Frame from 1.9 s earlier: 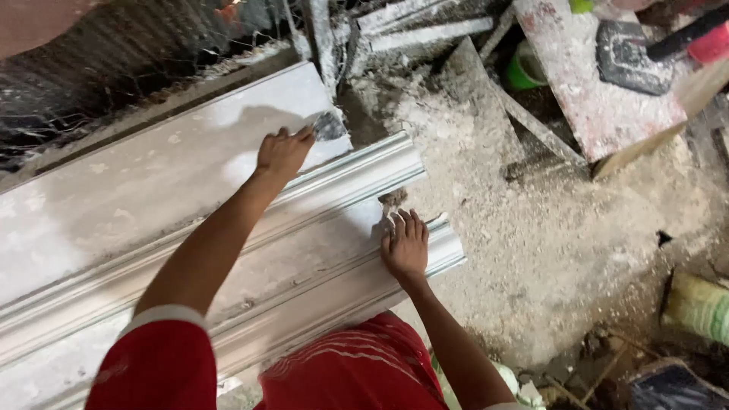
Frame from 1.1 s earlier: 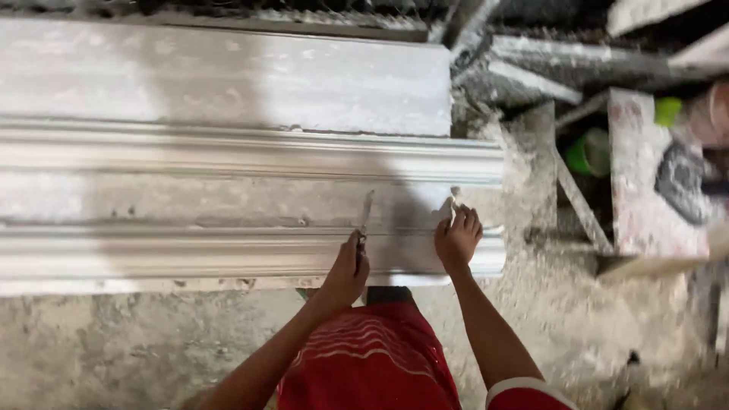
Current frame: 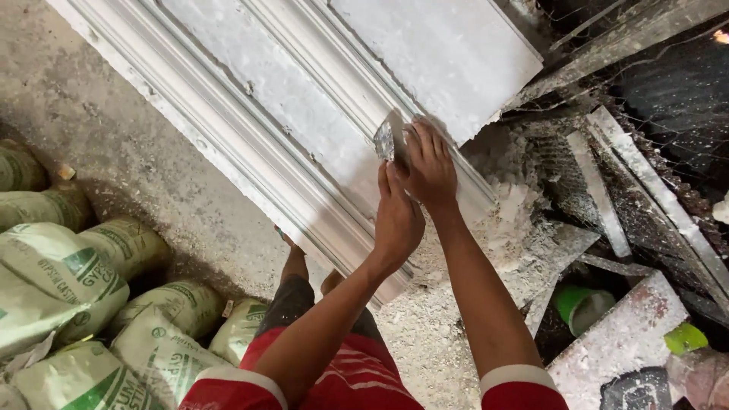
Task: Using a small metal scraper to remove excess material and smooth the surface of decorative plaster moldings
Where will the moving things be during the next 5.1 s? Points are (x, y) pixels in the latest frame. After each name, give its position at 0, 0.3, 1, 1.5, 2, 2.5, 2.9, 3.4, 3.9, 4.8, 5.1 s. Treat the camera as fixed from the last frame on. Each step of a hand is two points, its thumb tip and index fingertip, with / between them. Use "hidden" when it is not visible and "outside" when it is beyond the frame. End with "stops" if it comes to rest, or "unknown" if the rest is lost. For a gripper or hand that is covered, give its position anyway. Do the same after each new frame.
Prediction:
small metal scraper: (386, 143) (389, 142) (302, 42) outside outside outside outside outside outside outside outside
left hand: (409, 198)/(391, 162) (418, 202)/(395, 159) (326, 102)/(313, 62) outside outside outside outside outside outside outside outside
right hand: (392, 160)/(404, 129) (397, 157)/(407, 132) (396, 153)/(406, 127) (272, 34)/(275, 4) outside outside outside outside outside outside outside

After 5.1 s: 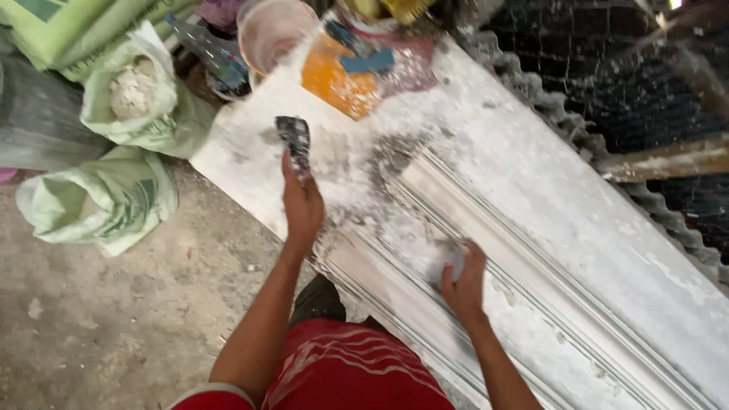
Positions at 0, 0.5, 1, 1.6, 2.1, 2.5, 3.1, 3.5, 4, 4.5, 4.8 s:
small metal scraper: (295, 142) (234, 119) (181, 142) (231, 102) (242, 132) (317, 187) (313, 295) (376, 315) (356, 302) (333, 284) (370, 348)
left hand: (306, 176)/(283, 148) (231, 127)/(247, 127) (160, 177)/(160, 163) (229, 103)/(219, 109) (231, 139)/(234, 145) (305, 215)/(303, 204) (319, 337)/(307, 306) (386, 365)/(386, 343) (371, 338)/(358, 316) (343, 311)/(334, 291) (370, 371)/(368, 352)
right hand: (450, 262)/(459, 244) (390, 239)/(395, 218) (375, 231)/(377, 213) (396, 246)/(401, 228) (409, 262)/(416, 244) (397, 259)/(405, 258) (412, 298)/(421, 304) (421, 342)/(422, 312) (415, 341)/(424, 309) (416, 342)/(426, 311) (418, 335)/(424, 308)

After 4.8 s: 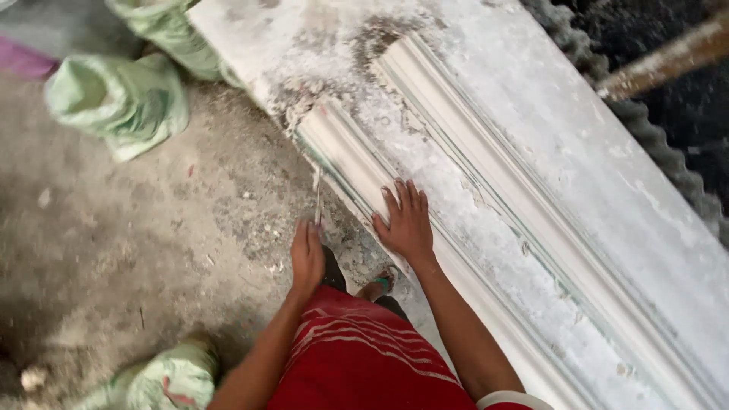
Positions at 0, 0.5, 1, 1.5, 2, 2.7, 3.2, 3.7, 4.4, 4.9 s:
small metal scraper: (318, 205) (324, 187) (370, 231) (415, 277) (507, 396) (431, 295) outside outside outside outside
left hand: (313, 224)/(317, 212) (293, 191)/(308, 186) (340, 230)/(357, 235) (386, 276)/(402, 283) outside/(483, 388) (399, 293)/(410, 294) outside outside outside outside
right hand: (373, 215)/(384, 189) (379, 216)/(391, 193) (372, 359)/(389, 357) (367, 341)/(380, 339) outside outside outside outside outside outside

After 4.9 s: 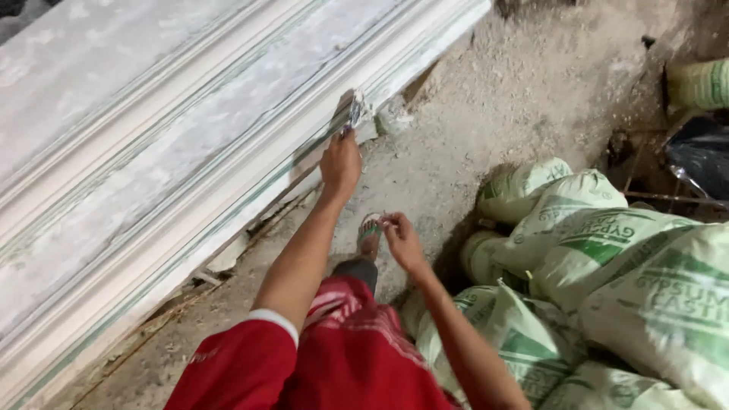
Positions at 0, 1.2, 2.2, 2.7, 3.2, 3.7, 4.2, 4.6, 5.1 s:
small metal scraper: (352, 114) outside outside outside (365, 20) outside outside outside outside
left hand: (354, 143)/(351, 135) outside outside outside (341, 36)/(347, 20) outside outside outside outside
right hand: (387, 221)/(384, 219) (540, 0)/(515, 17) outside/(520, 8) outside outside outside outside outside outside

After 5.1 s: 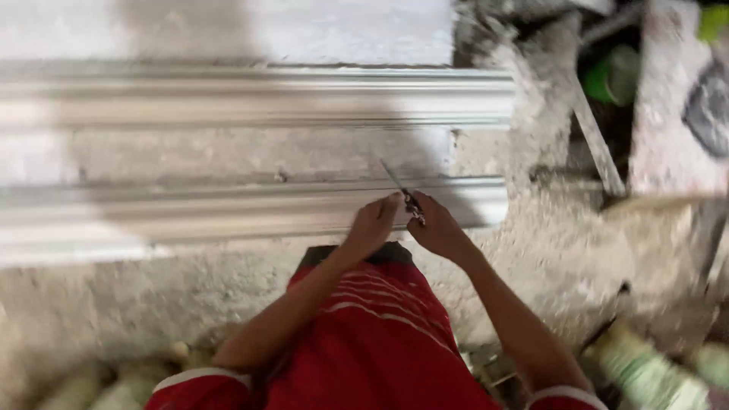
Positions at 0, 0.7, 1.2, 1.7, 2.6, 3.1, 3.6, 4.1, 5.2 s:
small metal scraper: (402, 192) (382, 182) (195, 188) (11, 205) outside outside outside outside outside
left hand: (395, 195)/(400, 198) (381, 193)/(381, 191) (188, 194)/(190, 197) (28, 204)/(28, 208) outside outside outside outside outside
right hand: (405, 220)/(407, 191) (408, 187)/(387, 182) (204, 191)/(193, 183) (17, 213)/(12, 201) outside outside outside outside outside

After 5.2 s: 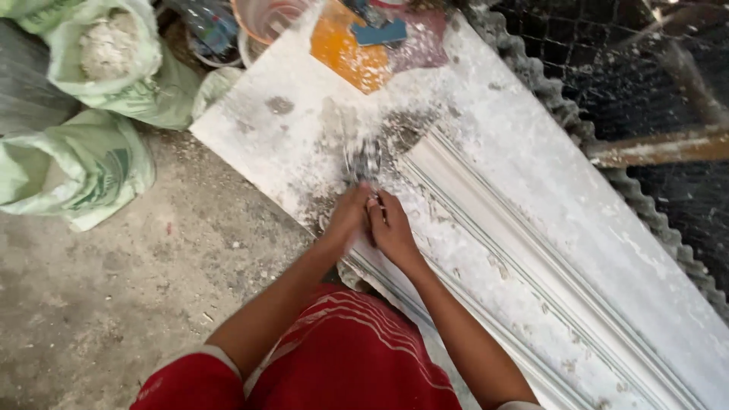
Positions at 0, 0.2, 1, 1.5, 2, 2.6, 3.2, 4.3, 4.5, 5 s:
small metal scraper: (367, 166) (270, 87) (394, 194) (461, 229) (468, 221) (437, 190) (445, 204) (439, 203) (431, 193) (478, 235)
left hand: (371, 177)/(363, 182) (265, 95)/(261, 91) (399, 240)/(388, 201) (469, 278)/(462, 243) (475, 266)/(465, 233) (446, 222)/(433, 198) (457, 240)/(443, 216) (408, 211)/(423, 204) (398, 192)/(409, 194) (447, 244)/(459, 243)
right hand: (370, 196)/(370, 189) (369, 203)/(377, 187) (455, 250)/(458, 232) (483, 250)/(513, 222) (482, 248)/(512, 220) (482, 246)/(512, 219) (481, 247)/(511, 220) (479, 264)/(515, 253) (480, 307)/(520, 300) (478, 320)/(507, 323)

